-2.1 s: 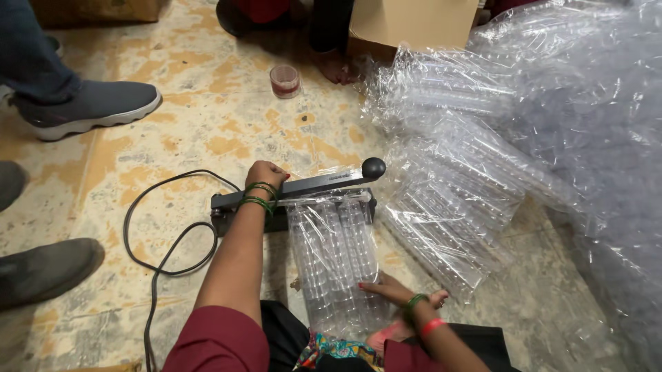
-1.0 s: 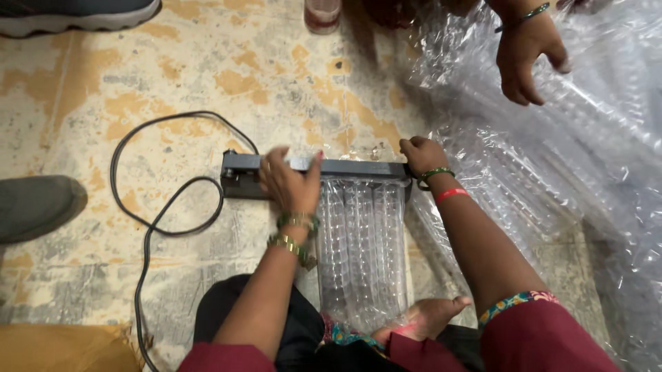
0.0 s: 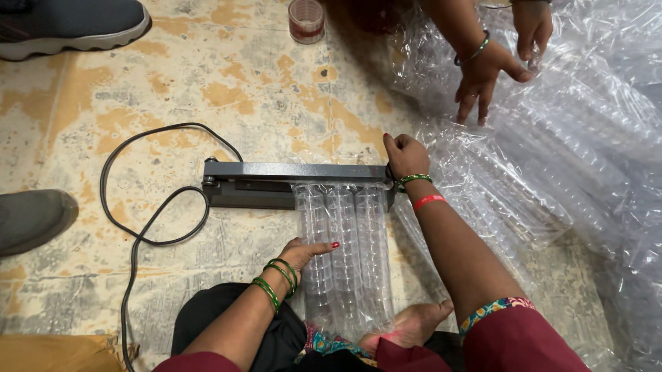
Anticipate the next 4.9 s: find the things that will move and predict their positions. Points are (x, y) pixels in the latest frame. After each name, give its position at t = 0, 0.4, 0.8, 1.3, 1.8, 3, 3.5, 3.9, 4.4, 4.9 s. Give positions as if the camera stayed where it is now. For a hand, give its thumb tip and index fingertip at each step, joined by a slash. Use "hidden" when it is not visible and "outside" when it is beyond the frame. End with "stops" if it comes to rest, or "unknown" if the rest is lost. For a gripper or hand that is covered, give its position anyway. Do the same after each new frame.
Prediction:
clear bag of stacked plastic cups: (344, 256) (345, 255) (347, 249) (364, 260) (492, 93) (441, 215) (435, 223) (328, 264) (424, 354) (362, 318)
left hand: (331, 247)/(299, 242) (332, 243)/(302, 238) (340, 230)/(315, 226) (341, 301)/(349, 250) (346, 245)/(340, 218) (302, 203)/(319, 196) (362, 220)/(373, 212) (458, 229)/(459, 233) (527, 363)/(496, 248) (420, 243)/(411, 238)
right hand: (386, 136)/(395, 153) (388, 131)/(395, 146) (398, 125)/(410, 121) (377, 299)/(398, 248) (519, 192)/(593, 144) (465, 250)/(479, 212) (397, 228)/(409, 205) (376, 263)/(402, 228) (504, 268)/(506, 246) (407, 275)/(415, 255)

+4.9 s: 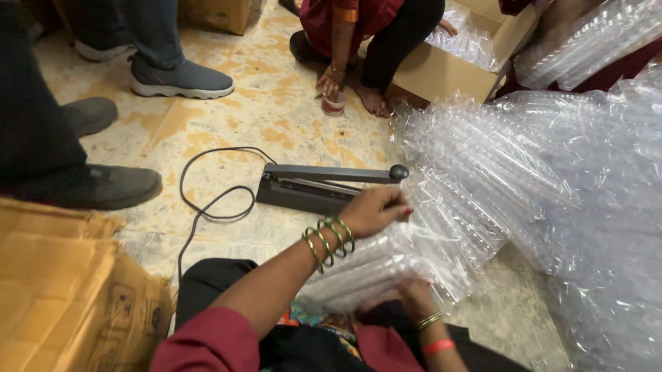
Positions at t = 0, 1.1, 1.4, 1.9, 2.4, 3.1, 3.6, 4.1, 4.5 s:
black heat sealer with lever arm: (326, 184) (326, 184) (326, 184) (331, 185) (330, 198) (331, 186) (330, 197) stops
clear bag of stacked plastic cups: (367, 267) (366, 280) (333, 264) (333, 258) (335, 268) (332, 267) (334, 270) (333, 267) (332, 250)
left hand: (406, 211)/(401, 212) (361, 191)/(351, 190) (323, 182)/(314, 181) (310, 176)/(306, 178) (302, 188)/(302, 191) (327, 192)/(323, 193) (320, 193)/(312, 193) (320, 191)/(311, 191) (324, 188)/(292, 163)
right hand: (397, 265)/(404, 257) (393, 291)/(387, 291) (348, 281)/(344, 275) (392, 159)/(393, 168) (397, 187)/(395, 191) (400, 172)/(397, 178) (393, 188)/(391, 192) stops

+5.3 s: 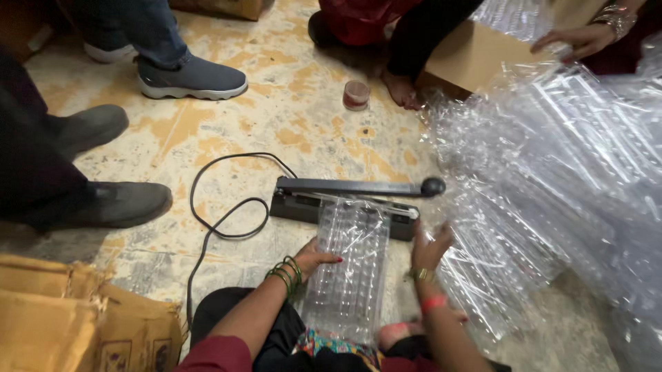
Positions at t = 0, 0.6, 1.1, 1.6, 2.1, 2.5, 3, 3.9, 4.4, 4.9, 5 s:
clear bag of stacked plastic cups: (349, 267) (397, 195) (371, 100) (340, 125) (344, 131) (344, 131) (344, 131) (344, 131) hidden hidden hidden
clear bag of stacked plastic cups: hidden hidden hidden hidden hidden (561, 280) (548, 278) (353, 259) (353, 268) stops
left hand: (344, 260)/(335, 231) (338, 234)/(331, 205) (381, 266)/(370, 254) (381, 284)/(371, 272) (351, 280)/(340, 265) (351, 302)/(346, 287) (362, 280)/(359, 263) (338, 232)/(333, 226) (318, 209)/(328, 210) (311, 212)/(323, 209) (303, 212)/(315, 207)
right hand: (417, 219)/(450, 217) (414, 256)/(420, 230) (407, 126)/(423, 89) (372, 137)/(363, 121) (459, 277)/(459, 261) (469, 273)/(520, 254) (522, 298)/(574, 289) (363, 267)/(381, 231) (420, 225)/(417, 225) (439, 220)/(428, 209) (433, 216)/(424, 211)

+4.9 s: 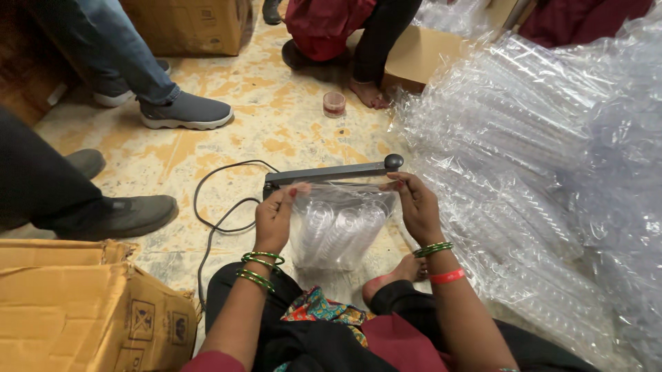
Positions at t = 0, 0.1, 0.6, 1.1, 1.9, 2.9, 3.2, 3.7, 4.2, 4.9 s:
black heat sealer with lever arm: (331, 177) (331, 177) (331, 177) (331, 177) (331, 177) (331, 177) (331, 191) (334, 202) stops
clear bag of stacked plastic cups: (336, 229) (337, 230) (343, 226) (330, 232) (401, 271) (334, 248) stops
left hand: (293, 191)/(304, 189) (286, 191)/(297, 188) (295, 209)/(283, 184) (284, 205)/(289, 203) (401, 175)/(393, 175) (317, 169)/(310, 173) (313, 178)/(307, 182) (307, 186)/(302, 192) (305, 180)/(300, 186) (302, 165)/(280, 155)
right hand: (401, 183)/(392, 176) (398, 182)/(391, 180) (403, 169)/(392, 174) (339, 264)/(344, 244) (419, 305)/(409, 309) (420, 200)/(425, 195) (407, 160)/(410, 171) (406, 184)/(406, 191) (402, 181)/(403, 189) (397, 180)/(405, 186)

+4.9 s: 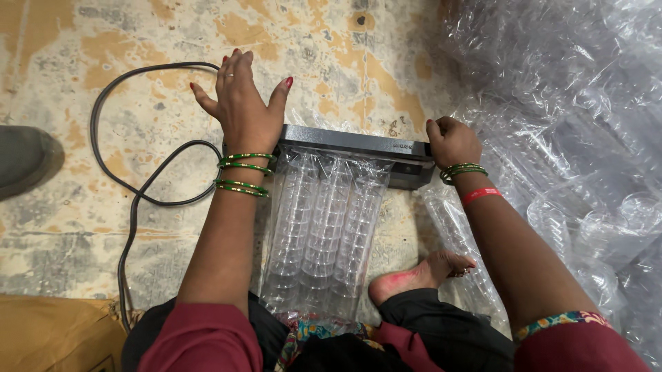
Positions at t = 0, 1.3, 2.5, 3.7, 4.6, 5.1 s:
black heat sealer with lever arm: (333, 149) (339, 134) stops
clear bag of stacked plastic cups: (326, 232) (383, 231) outside outside stops
clear bag of stacked plastic cups: hidden hidden hidden hidden (341, 244) (372, 251)
left hand: (290, 83)/(248, 56) (331, 266)/(315, 217) (354, 228)/(344, 218) (329, 251)/(322, 235) (341, 181)/(279, 114) (353, 190)/(347, 170)
right hand: (430, 122)/(435, 129) (380, 264)/(383, 240) outside (606, 152)/(621, 142) (459, 167)/(457, 161) (455, 196)/(465, 203)

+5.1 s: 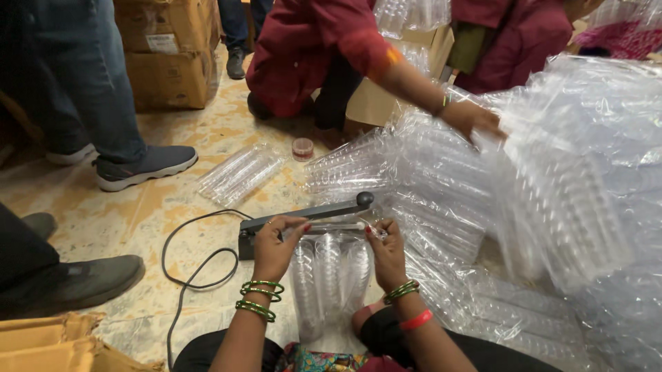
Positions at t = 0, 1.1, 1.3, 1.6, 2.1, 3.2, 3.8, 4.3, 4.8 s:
clear bag of stacked plastic cups: (329, 274) (319, 290) (326, 284) (371, 301) (385, 302) (327, 302) (323, 293) stops
left hand: (305, 231)/(301, 224) (277, 238)/(282, 237) (285, 215)/(289, 214) (362, 188)/(359, 191) (379, 202)/(374, 202) (284, 215)/(279, 218) (286, 209)/(283, 212) (287, 230)/(262, 225) (312, 284)/(280, 281)
right hand: (368, 231)/(374, 234) (334, 321)/(341, 282) (328, 316)/(332, 300) (393, 326)/(390, 311) (399, 330)/(399, 324) (357, 293)/(359, 299) (402, 278)/(412, 251) (544, 278)/(553, 246) (557, 266)/(574, 233)

